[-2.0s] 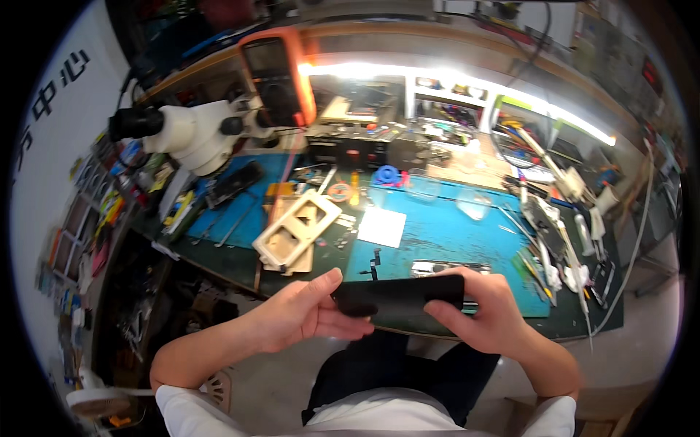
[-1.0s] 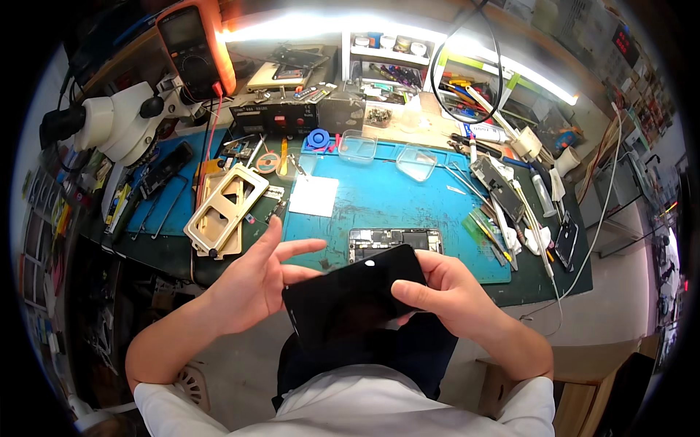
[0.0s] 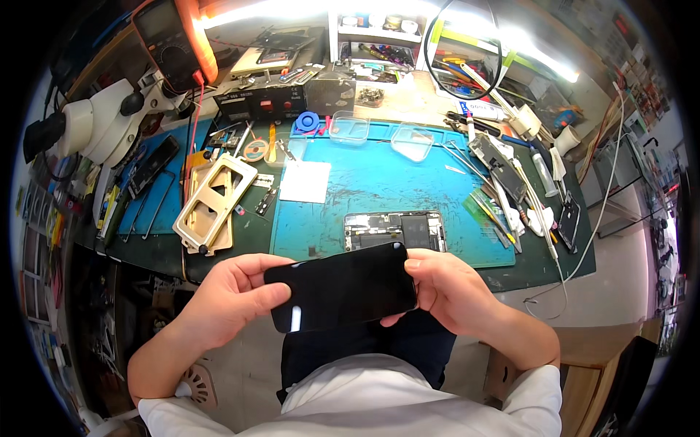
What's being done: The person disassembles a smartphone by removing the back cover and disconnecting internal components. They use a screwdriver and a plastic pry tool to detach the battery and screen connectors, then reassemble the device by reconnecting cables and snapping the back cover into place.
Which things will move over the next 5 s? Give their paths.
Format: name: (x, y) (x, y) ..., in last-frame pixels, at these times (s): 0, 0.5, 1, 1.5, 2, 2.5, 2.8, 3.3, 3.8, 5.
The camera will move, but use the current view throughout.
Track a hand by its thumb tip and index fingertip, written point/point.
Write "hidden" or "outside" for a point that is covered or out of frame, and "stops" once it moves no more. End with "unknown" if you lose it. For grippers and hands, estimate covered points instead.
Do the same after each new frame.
black smartphone screen panel: (341, 287) (402, 194) (404, 181) (398, 193) (389, 200) stops
left hand: (282, 289)/(295, 269) (346, 221)/(369, 202) (359, 274)/(360, 257) (353, 274)/(365, 266) (368, 272)/(365, 248) (364, 270)/(371, 246) (364, 271)/(372, 244) (362, 271)/(374, 242) (354, 266)/(383, 247) (356, 271)/(377, 234)
right hand: (409, 262)/(369, 273) (428, 204)/(417, 181) (429, 184)/(423, 166) (424, 197)/(419, 176) (417, 206)/(409, 180) (414, 206)/(406, 183) (414, 206)/(405, 182) (412, 207)/(405, 180) (412, 205)/(406, 181) (411, 199)/(405, 177)

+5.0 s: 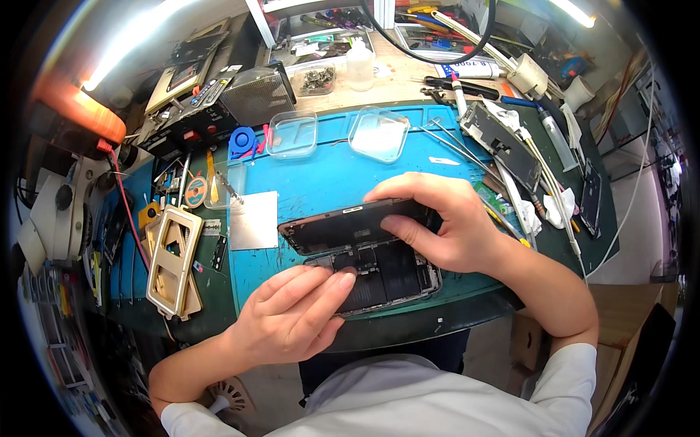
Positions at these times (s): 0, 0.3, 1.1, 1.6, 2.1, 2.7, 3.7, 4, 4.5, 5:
black smartphone screen panel: (355, 226) (357, 220) (363, 215) stops
left hand: (335, 315)/(347, 278) (304, 246)/(283, 179) (314, 233)/(320, 197) (314, 234)/(323, 196) (363, 256)/(333, 197) (362, 259)/(327, 192) (360, 261)/(329, 193) (359, 261)/(329, 193) (360, 263)/(327, 194) (336, 248)/(329, 196)
right hand: (387, 223)/(372, 197) (386, 221)/(371, 189) (383, 278)/(375, 271) (394, 279)/(389, 266) (397, 293)/(386, 269) (400, 296)/(386, 272) (398, 293)/(381, 275) (402, 294)/(379, 275) (409, 299)/(379, 273) (409, 300)/(383, 273)

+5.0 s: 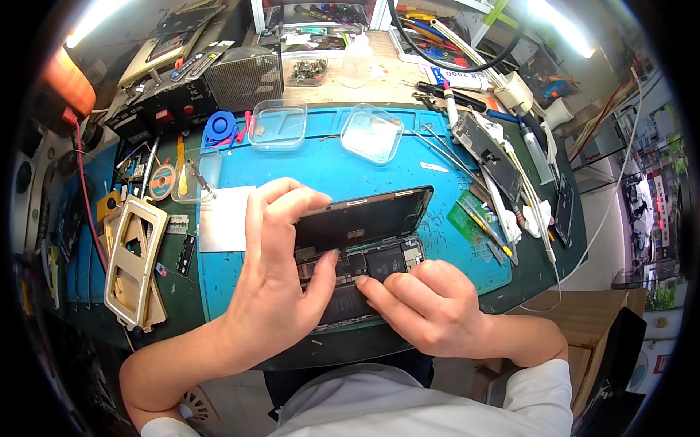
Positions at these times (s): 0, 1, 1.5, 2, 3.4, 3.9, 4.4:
black smartphone screen panel: (359, 221) (360, 223) (359, 222) (359, 224) (353, 281) stops
left hand: (319, 253)/(323, 195) (315, 248)/(326, 201) (314, 248)/(325, 200) (314, 248)/(326, 203) (310, 325)/(326, 257) (304, 333)/(317, 238) (296, 328)/(324, 221)
right hand: (394, 307)/(369, 280) (356, 332)/(360, 279) (367, 315)/(363, 283) (375, 310)/(362, 283) (435, 287)/(438, 256) (450, 136)/(474, 88) (448, 142)/(448, 102)

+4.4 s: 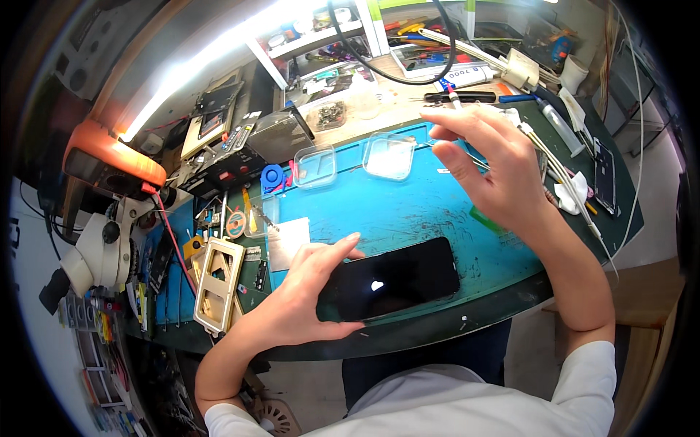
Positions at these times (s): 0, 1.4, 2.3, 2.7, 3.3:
right hand: (435, 149)/(427, 114) (418, 204)/(407, 188) (420, 201)/(404, 184) (418, 200)/(403, 183) (412, 205)/(400, 188)

